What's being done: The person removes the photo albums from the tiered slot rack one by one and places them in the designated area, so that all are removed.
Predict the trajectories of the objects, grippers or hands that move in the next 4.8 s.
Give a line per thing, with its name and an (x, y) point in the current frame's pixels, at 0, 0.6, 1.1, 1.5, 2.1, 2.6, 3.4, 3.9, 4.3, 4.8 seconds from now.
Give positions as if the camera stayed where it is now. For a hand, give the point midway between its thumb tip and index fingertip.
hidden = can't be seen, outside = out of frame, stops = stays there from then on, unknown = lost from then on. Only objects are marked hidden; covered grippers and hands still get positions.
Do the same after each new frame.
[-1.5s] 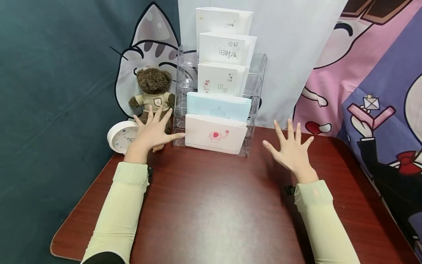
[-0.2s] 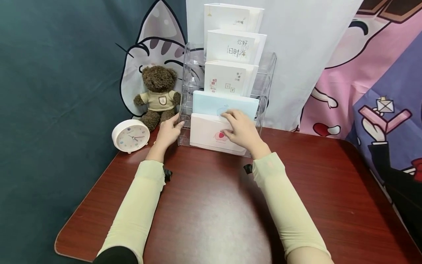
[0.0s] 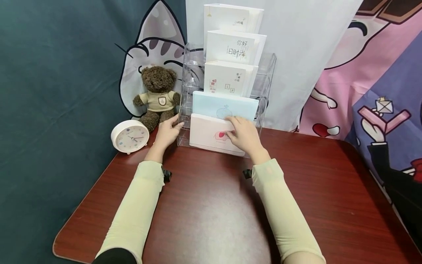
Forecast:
pink elephant photo album: (218, 135) (218, 138) (218, 138) (218, 134) (220, 129) (242, 124) (289, 121) (294, 129) (283, 142) (279, 145)
right hand: (224, 126) (224, 131) (226, 132) (226, 128) (233, 124) (260, 120) (311, 122) (306, 132) (294, 144) (292, 147)

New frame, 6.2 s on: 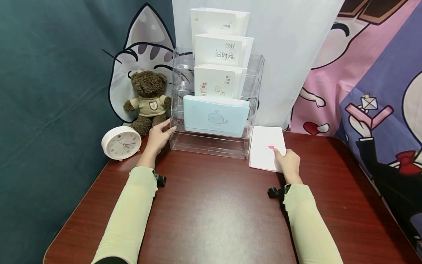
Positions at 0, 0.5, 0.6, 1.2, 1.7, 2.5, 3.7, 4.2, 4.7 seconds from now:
right hand: (281, 152) (281, 152) (281, 152) (278, 142) (267, 129) (220, 108) (210, 107) (209, 111) (209, 111)

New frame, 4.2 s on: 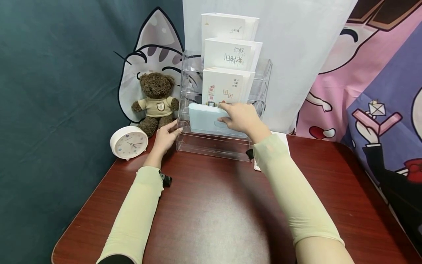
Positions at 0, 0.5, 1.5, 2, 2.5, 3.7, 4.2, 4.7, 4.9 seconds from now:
light blue whale photo album: (220, 121) (219, 123) (220, 110) (259, 108) (310, 124) (312, 153) (311, 156) stops
right hand: (217, 113) (216, 113) (230, 102) (277, 105) (328, 120) (330, 147) (327, 152) (326, 156) (325, 157)

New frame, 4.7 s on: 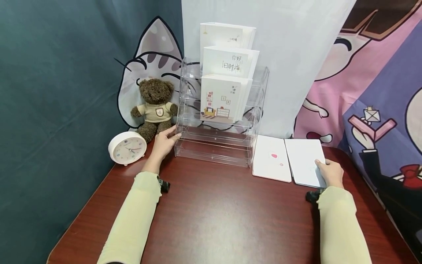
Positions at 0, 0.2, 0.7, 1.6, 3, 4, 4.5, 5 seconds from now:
right hand: (323, 161) (323, 162) (322, 162) (316, 152) (240, 82) (219, 86) (217, 91) (217, 93)

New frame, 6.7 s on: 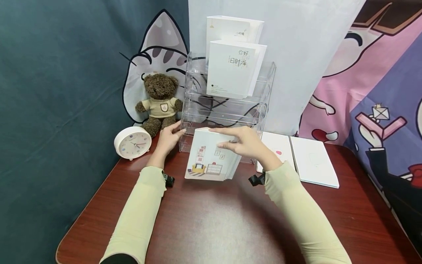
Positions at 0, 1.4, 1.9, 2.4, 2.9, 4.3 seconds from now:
white photo album with furniture illustration: (214, 155) (207, 183) (205, 186) stops
right hand: (214, 138) (206, 161) (205, 166) (205, 167) (206, 169) (205, 163)

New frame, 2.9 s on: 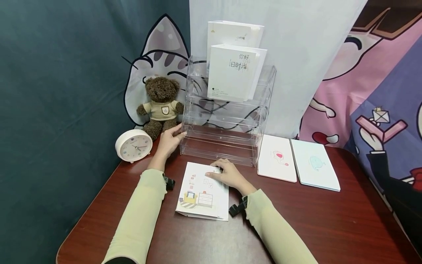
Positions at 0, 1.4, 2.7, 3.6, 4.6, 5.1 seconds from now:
right hand: (207, 171) (206, 166) (238, 50) (237, 57) (228, 66) (229, 67)

